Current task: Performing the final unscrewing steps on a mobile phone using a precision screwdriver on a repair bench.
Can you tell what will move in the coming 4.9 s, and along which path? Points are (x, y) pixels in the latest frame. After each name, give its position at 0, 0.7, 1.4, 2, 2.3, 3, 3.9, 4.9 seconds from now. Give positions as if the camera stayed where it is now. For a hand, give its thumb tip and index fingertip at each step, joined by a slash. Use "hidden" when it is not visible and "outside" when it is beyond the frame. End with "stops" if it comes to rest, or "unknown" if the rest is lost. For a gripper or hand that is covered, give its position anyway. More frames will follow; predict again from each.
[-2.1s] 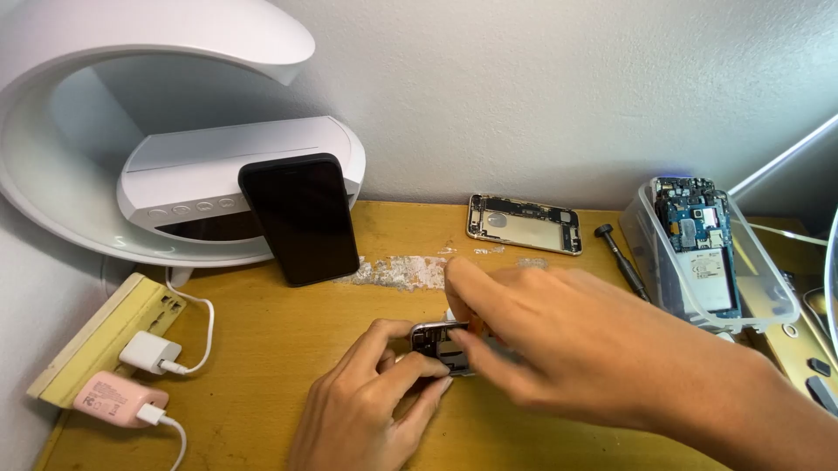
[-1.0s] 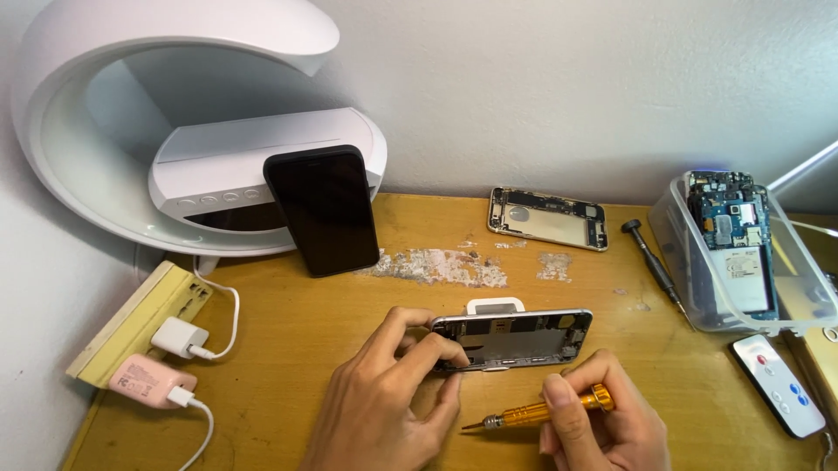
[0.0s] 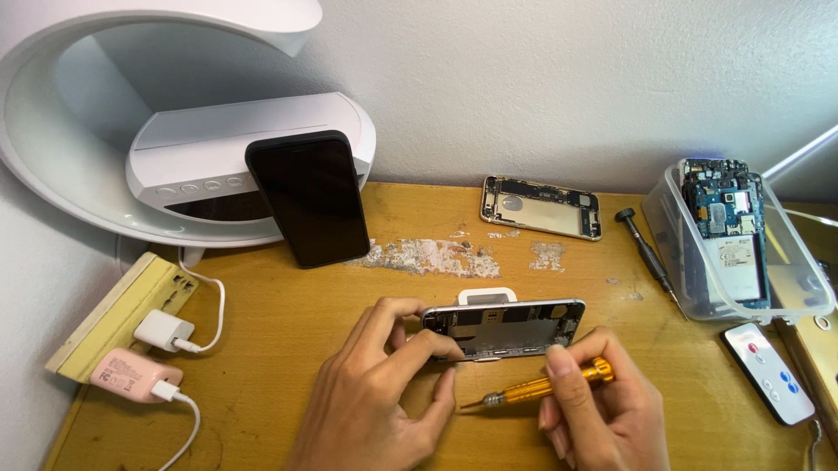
gold precision screwdriver: (537, 389) (550, 372) (548, 371) (548, 370) (547, 369) (543, 376) (528, 389) (504, 335)
left hand: (446, 373)/(452, 358) (473, 388)/(459, 380) (477, 395)/(467, 386) (470, 385)/(468, 381) (470, 386)/(468, 380) (471, 384)/(461, 382) (484, 395)/(474, 375) (435, 341)/(418, 300)
right hand: (552, 356)/(553, 388) (572, 339)/(573, 367) (570, 337)/(568, 367) (568, 336)/(569, 366) (568, 335)/(568, 366) (555, 350)/(562, 378) (553, 361)/(552, 384) (487, 348)/(538, 295)

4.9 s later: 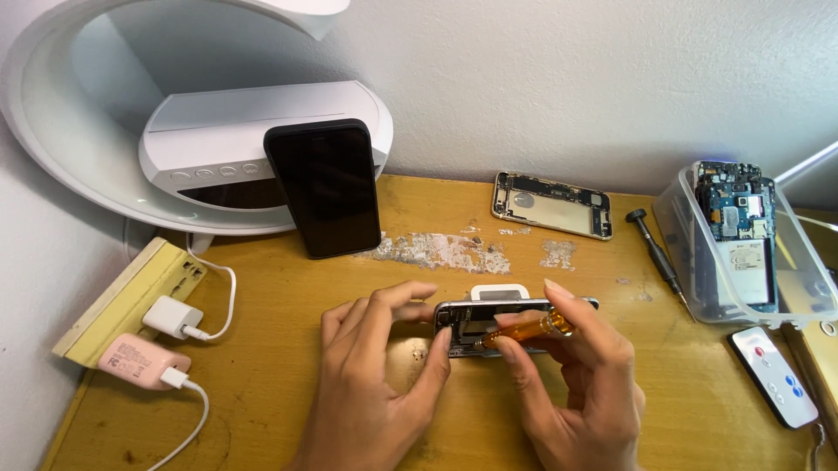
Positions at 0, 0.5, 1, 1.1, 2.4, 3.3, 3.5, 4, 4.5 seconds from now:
gold precision screwdriver: (520, 332) (516, 333) (517, 333) (517, 333) (519, 337) (516, 337) (515, 337) (511, 337) (499, 330)
right hand: (501, 345)/(557, 293) (498, 343)/(548, 295) (500, 347)/(552, 298) (498, 347)/(550, 298) (503, 346)/(548, 305) (501, 346)/(545, 305) (499, 347)/(544, 302) (497, 348)/(544, 305) (484, 337)/(514, 286)

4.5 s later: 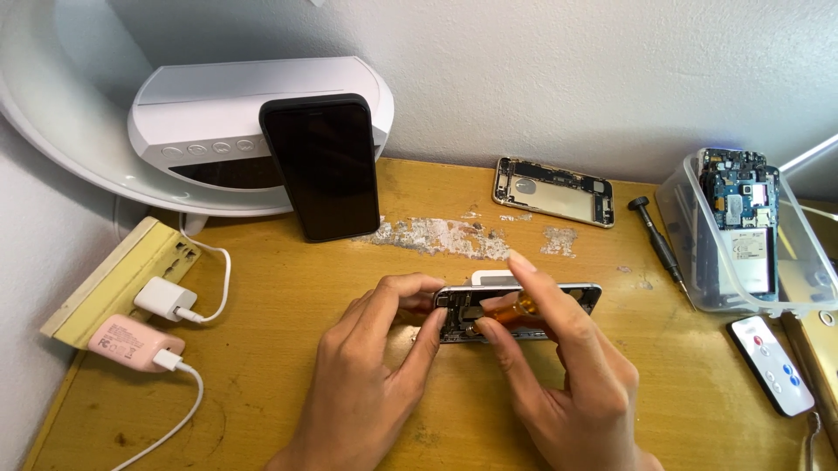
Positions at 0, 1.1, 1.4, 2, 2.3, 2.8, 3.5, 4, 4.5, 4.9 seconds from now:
gold precision screwdriver: (504, 315) (486, 298) (494, 297) (492, 299) (490, 295) (490, 289) (490, 292) (480, 296) (466, 295) (469, 299)
right hand: (488, 322)/(521, 270) (474, 302)/(459, 248) (481, 299)/(469, 246) (479, 301)/(471, 251) (471, 302)/(469, 247) (467, 295)/(450, 235) (472, 294)/(462, 235) (489, 290)/(466, 213) (472, 288)/(443, 249) (468, 285)/(455, 241)

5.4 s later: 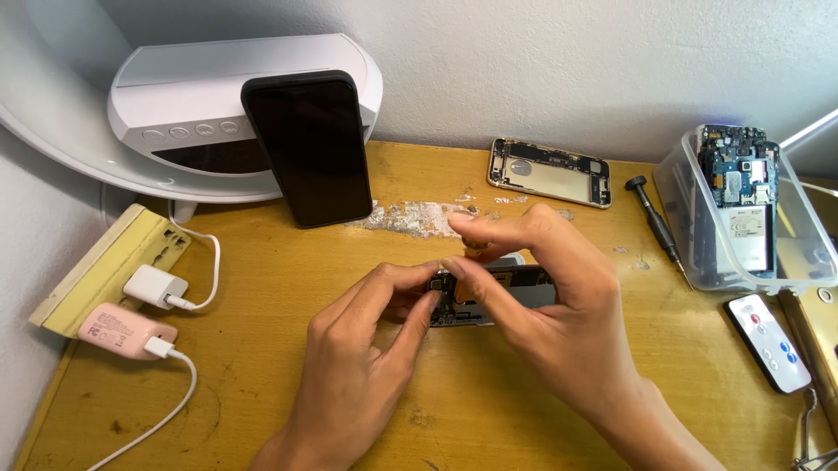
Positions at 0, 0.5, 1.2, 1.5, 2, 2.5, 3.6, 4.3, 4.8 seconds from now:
gold precision screwdriver: (465, 277) (461, 276) (468, 271) (467, 262) (763, 207) (602, 241) (589, 251) (561, 309) (566, 328)
opened phone with logic board: (513, 294) (517, 296) (526, 295) (524, 294) (480, 254) (410, 206) (523, 314) (520, 324) (520, 324)
small white plastic stand: (504, 260) (504, 260) (504, 260) (504, 260) (504, 260) (540, 301) (697, 311) stops
left hand: (434, 300)/(439, 279) (436, 300)/(438, 285) (436, 300)/(435, 277) (436, 305)/(442, 279) (385, 257)/(379, 235) (323, 241)/(306, 210) (397, 277)/(406, 269) (489, 359)/(484, 346) (474, 369)/(465, 356)
right hand: (452, 264)/(457, 225) (466, 267)/(436, 222) (468, 262)/(445, 214) (449, 269)/(445, 211) (826, 141)/(796, 87) (543, 313)/(533, 268) (516, 374)/(503, 259) (537, 321)/(565, 212) (514, 335)/(589, 265)

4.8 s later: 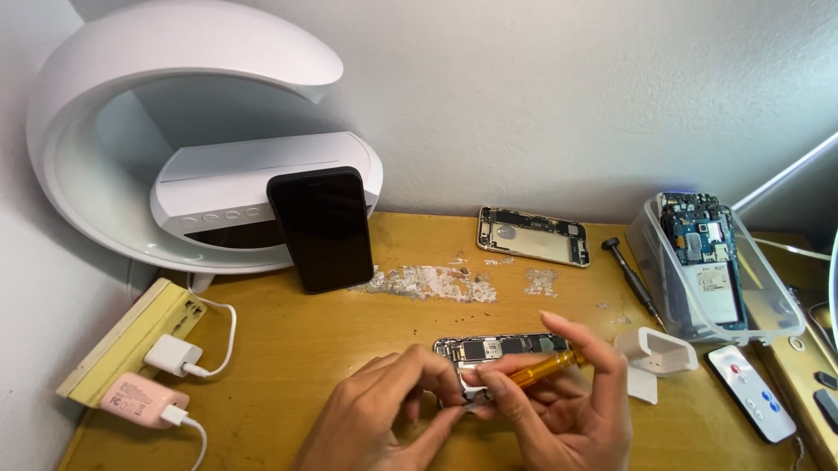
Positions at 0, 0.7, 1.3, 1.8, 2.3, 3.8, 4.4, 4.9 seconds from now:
gold precision screwdriver: (530, 374) (477, 394) (468, 403) (461, 402) (490, 382) (493, 377) (492, 379) (519, 386)
left hand: (460, 413)/(450, 401) (377, 353)/(389, 352) (372, 353)/(383, 356) (373, 358)/(383, 361) (412, 408)/(411, 379) (412, 397)/(413, 394) (410, 398)/(410, 397) (410, 398)/(407, 399)
right hand: (490, 381)/(545, 321) (457, 400)/(484, 400) (452, 406)/(474, 425) (449, 403)/(470, 422) (474, 386)/(511, 346) (478, 385)/(511, 336) (477, 387)/(510, 338) (495, 383)/(543, 342)

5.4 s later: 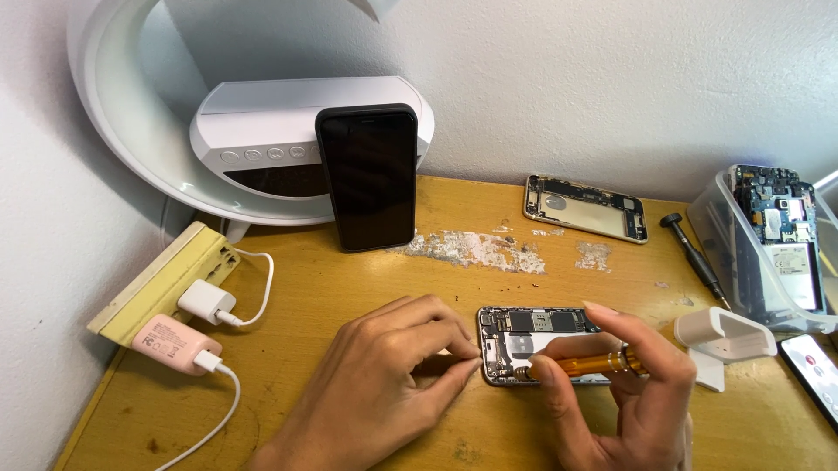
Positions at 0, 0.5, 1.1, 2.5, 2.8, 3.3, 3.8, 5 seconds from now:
gold precision screwdriver: (579, 366) (568, 364) (575, 361) (581, 348) (584, 344) (579, 347) stops
left hand: (471, 364)/(468, 361) (480, 377)/(482, 370) (476, 375)/(472, 373) (481, 376)/(476, 368) (488, 380)/(486, 371) stops
right hand: (539, 354)/(600, 313) (536, 353)/(586, 312) (537, 353)/(598, 312) (550, 351)/(603, 296) (564, 342)/(612, 289) (559, 347)/(604, 292) (554, 349)/(600, 293) (547, 354)/(599, 299)

